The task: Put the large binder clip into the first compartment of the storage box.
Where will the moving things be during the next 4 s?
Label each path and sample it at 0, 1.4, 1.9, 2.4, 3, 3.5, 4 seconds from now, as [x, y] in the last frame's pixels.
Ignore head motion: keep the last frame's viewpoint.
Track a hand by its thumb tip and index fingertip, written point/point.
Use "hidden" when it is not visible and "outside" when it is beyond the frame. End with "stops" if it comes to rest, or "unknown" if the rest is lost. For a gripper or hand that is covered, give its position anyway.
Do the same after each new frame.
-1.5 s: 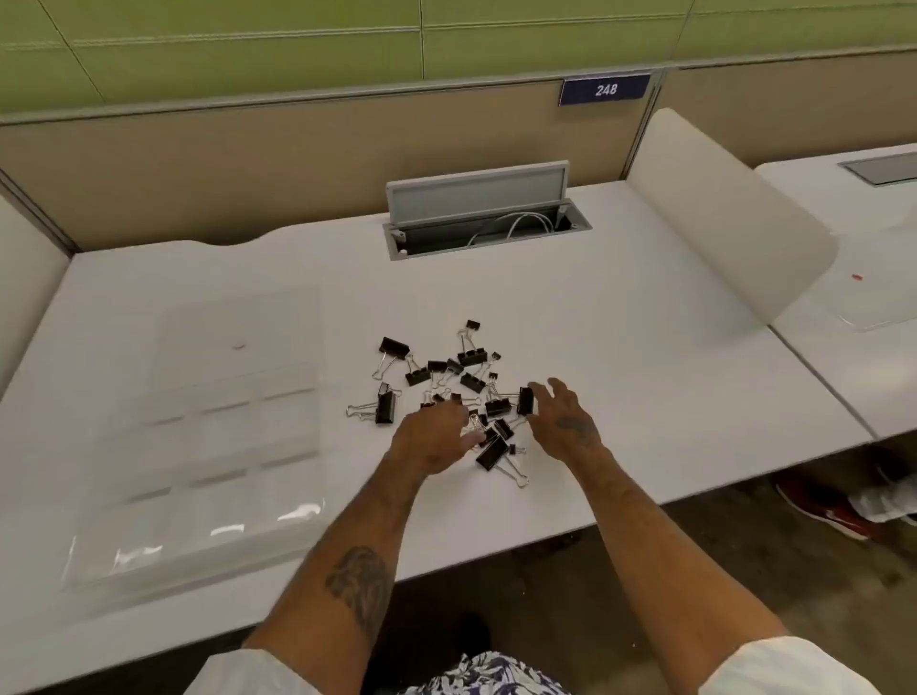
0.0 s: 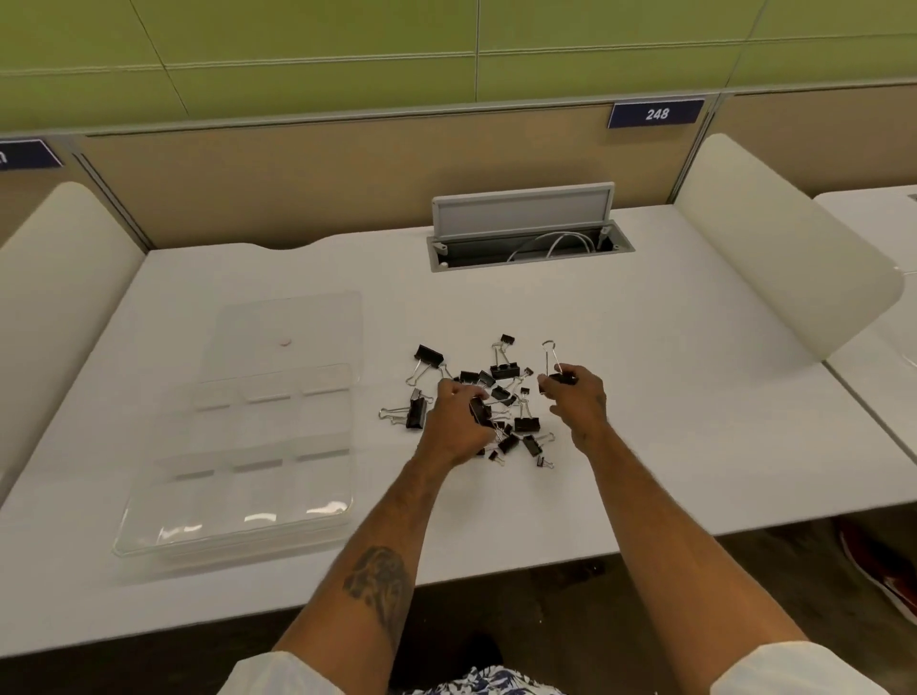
large black binder clip: [480, 413] [190, 443] stops
large black binder clip: [565, 377] [231, 396] [211, 438] stops
left hand: [491, 435]/[486, 395] [166, 420]/[173, 390] [134, 390]/[129, 360] [176, 396]/[154, 352] [366, 384]/[357, 341] [411, 432]/[423, 389] [419, 422]/[435, 380]
right hand: [541, 375]/[555, 369] [219, 386]/[234, 375] [197, 403]/[211, 388] [214, 400]/[257, 361] [406, 374]/[423, 348] [432, 362]/[412, 337] [444, 360]/[437, 348]

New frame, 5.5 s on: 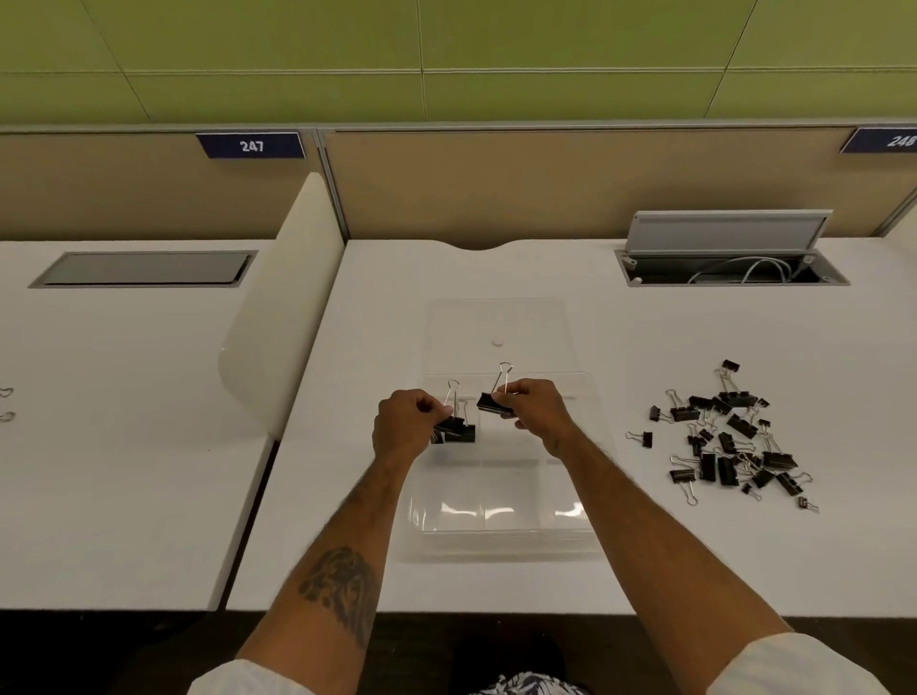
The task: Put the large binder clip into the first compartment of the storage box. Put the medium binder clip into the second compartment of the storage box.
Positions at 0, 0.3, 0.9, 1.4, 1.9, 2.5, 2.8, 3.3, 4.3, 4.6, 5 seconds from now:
large black binder clip: [494, 406] [483, 406] [460, 425] [465, 421] [470, 422] [462, 424] [462, 424] [462, 424] [462, 424] hidden hidden
large black binder clip: [738, 400] [738, 400] [738, 400] [738, 400] [738, 400] [738, 400] [738, 400] [729, 400] [641, 355] [542, 373] [481, 404]
left hand: [451, 406]/[445, 412] [438, 397]/[437, 397] [422, 410]/[417, 400] [458, 403]/[460, 394] [457, 425]/[464, 409] [569, 396]/[562, 360] [682, 400]/[668, 367] [735, 404]/[721, 383] [639, 358]/[633, 348] [536, 375]/[535, 360] [466, 433]/[432, 391]
right hand: [495, 397]/[497, 400] [485, 397]/[487, 394] [478, 394]/[484, 384] [490, 401]/[506, 377] [488, 436]/[506, 403] [621, 404]/[635, 379] [737, 415]/[743, 395] [750, 411]/[729, 388] [660, 353]/[654, 342] [561, 366]/[553, 370] [497, 395]/[493, 400]

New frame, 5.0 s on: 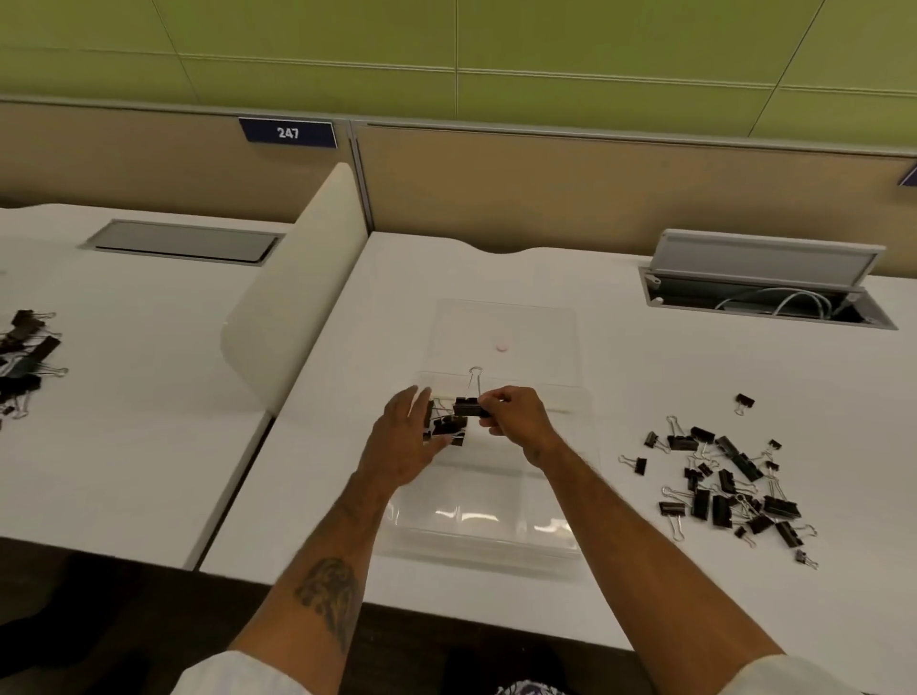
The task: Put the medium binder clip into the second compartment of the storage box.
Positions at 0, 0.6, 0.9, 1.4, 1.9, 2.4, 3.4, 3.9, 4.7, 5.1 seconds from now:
large black binder clip: [470, 407] [448, 429] stops
medium black binder clip: [682, 443] [682, 443] [682, 443] [682, 443] [682, 443] [681, 444] [670, 394] [547, 397] [481, 414] [481, 414]
medium black binder clip: [748, 466] [748, 466] [748, 466] [748, 466] [742, 464] [737, 462] [747, 419] [609, 401] [518, 423] [503, 439]
left hand: [449, 434]/[422, 388] [442, 457]/[414, 407] [445, 455]/[416, 403] [529, 438]/[504, 379] [685, 443]/[653, 391] [698, 456]/[682, 426] [689, 399]/[695, 383] [560, 386]/[558, 381] [468, 394]/[464, 388] [477, 407]/[452, 371]
right hand: [484, 399]/[481, 405] [463, 400]/[477, 405] [470, 415]/[495, 384] [572, 430]/[601, 397] [730, 483]/[745, 471] [745, 470]/[752, 457] [763, 419]/[767, 407] [627, 403]/[619, 400] [534, 422]/[533, 434] [522, 408]/[540, 389]

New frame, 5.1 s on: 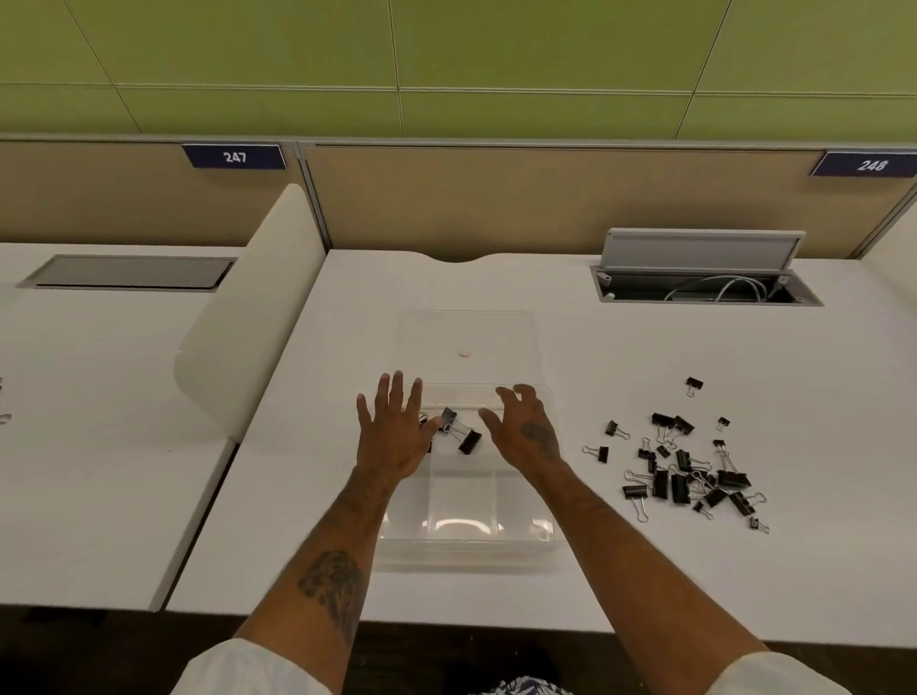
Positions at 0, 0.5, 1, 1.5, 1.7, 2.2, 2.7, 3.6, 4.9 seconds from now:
medium black binder clip: [661, 484] [661, 484] [661, 484] [661, 484] [676, 488] [687, 475] [613, 410] [461, 437] [461, 437]
medium black binder clip: [732, 479] [732, 479] [732, 480] [732, 481] [733, 483] [760, 463] [692, 427] [497, 415] hidden
medium black binder clip: [681, 489] [681, 489] [681, 489] [681, 489] [681, 489] [681, 489] [681, 489] [681, 489] [659, 482]
left hand: [440, 412]/[414, 379] [480, 423]/[456, 380] [615, 439]/[586, 391] [696, 504]/[677, 446] [698, 508]/[683, 455] [704, 491]/[694, 457] [636, 416]/[630, 414] [453, 412]/[453, 412] [526, 447]/[504, 431]
right hand: [484, 410]/[501, 389] [531, 432]/[559, 396] [674, 472]/[691, 443] [745, 489]/[733, 475] [744, 490]/[739, 480] [760, 471]/[763, 464] [704, 432]/[717, 397] [509, 411]/[503, 408] [666, 507]/[668, 458]

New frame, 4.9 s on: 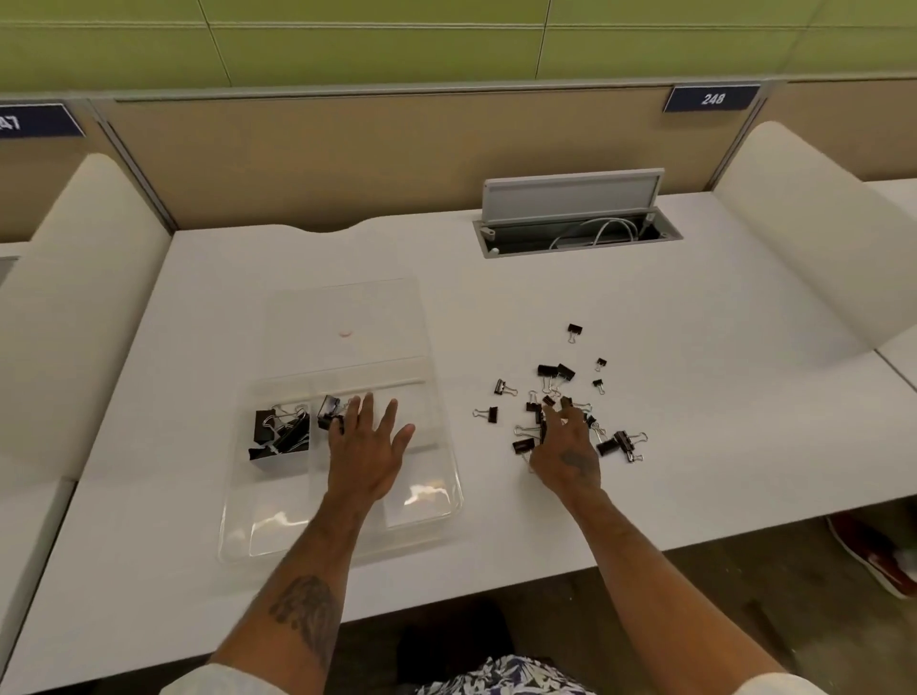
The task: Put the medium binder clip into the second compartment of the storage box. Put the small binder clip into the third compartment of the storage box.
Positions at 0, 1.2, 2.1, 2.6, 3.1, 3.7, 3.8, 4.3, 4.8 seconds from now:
medium black binder clip: [545, 431] [392, 391] [346, 413] hidden hidden hidden hidden hidden hidden
small black binder clip: [547, 371] [547, 371] [547, 371] [547, 371] [547, 371] [547, 371] [547, 371] [544, 376] [505, 347]
small black binder clip: [562, 409] [562, 409] [562, 409] [562, 409] [576, 392] [590, 373] [601, 366] [619, 367] [564, 356]
left hand: [407, 425]/[389, 410] [358, 449]/[309, 405] [341, 453]/[301, 415] [386, 413]/[351, 372] [523, 388]/[488, 356] [546, 379]/[535, 353] [549, 380]/[541, 352] [554, 388]/[541, 367] [527, 350]/[522, 345]
right hand: [550, 455]/[550, 407] [379, 398]/[394, 380] [326, 418]/[351, 369] [421, 408]/[445, 374] [566, 406]/[564, 381] [584, 372]/[580, 368] [595, 361]/[587, 369] [624, 355]/[615, 360] [575, 352]/[565, 350]

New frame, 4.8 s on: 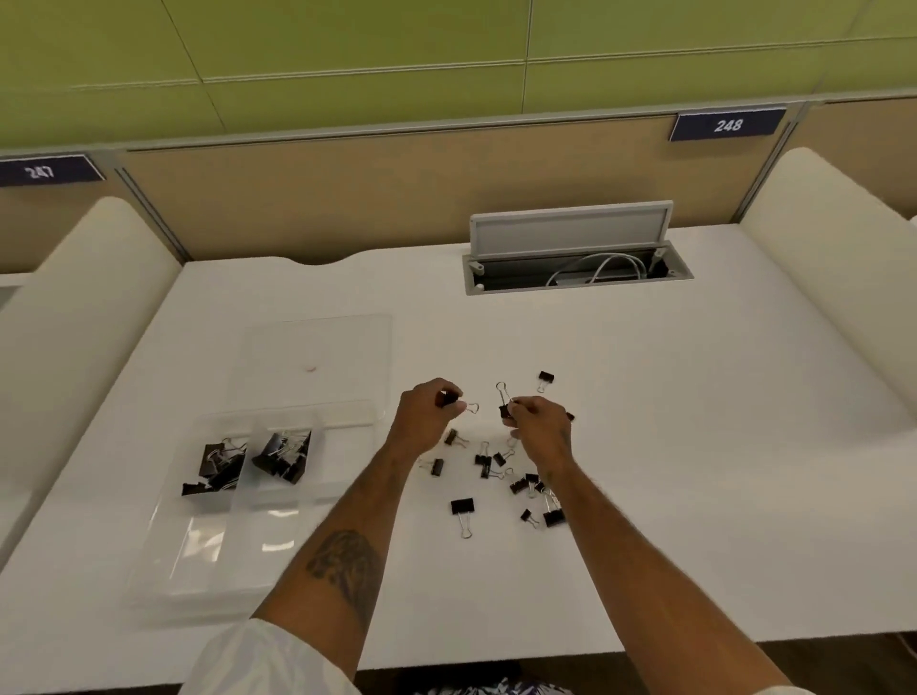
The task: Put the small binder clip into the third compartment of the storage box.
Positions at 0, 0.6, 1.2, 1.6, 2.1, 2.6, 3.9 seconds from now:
small black binder clip: [447, 397] [337, 440] [325, 467] [325, 467] [325, 467] [325, 467] hidden
small black binder clip: [507, 411] [371, 433] [339, 447] [339, 447] [339, 447] [339, 447] hidden
small black binder clip: [463, 506] [463, 506] [463, 506] [463, 506] [463, 506] [463, 506] [374, 427]
small black binder clip: [520, 425] [520, 425] [520, 425] [520, 425] [520, 425] [520, 421] [449, 410]
left hand: [462, 404]/[460, 398] [327, 432]/[329, 427] [292, 443]/[285, 410] [325, 443]/[312, 399] [431, 449]/[417, 408] [432, 504]/[461, 467] [370, 432]/[372, 425]
right hand: [518, 408]/[510, 404] [382, 430]/[375, 434] [343, 439]/[357, 428] [393, 446]/[425, 410] [526, 450]/[530, 417] [536, 445]/[515, 414] [454, 410]/[447, 410]

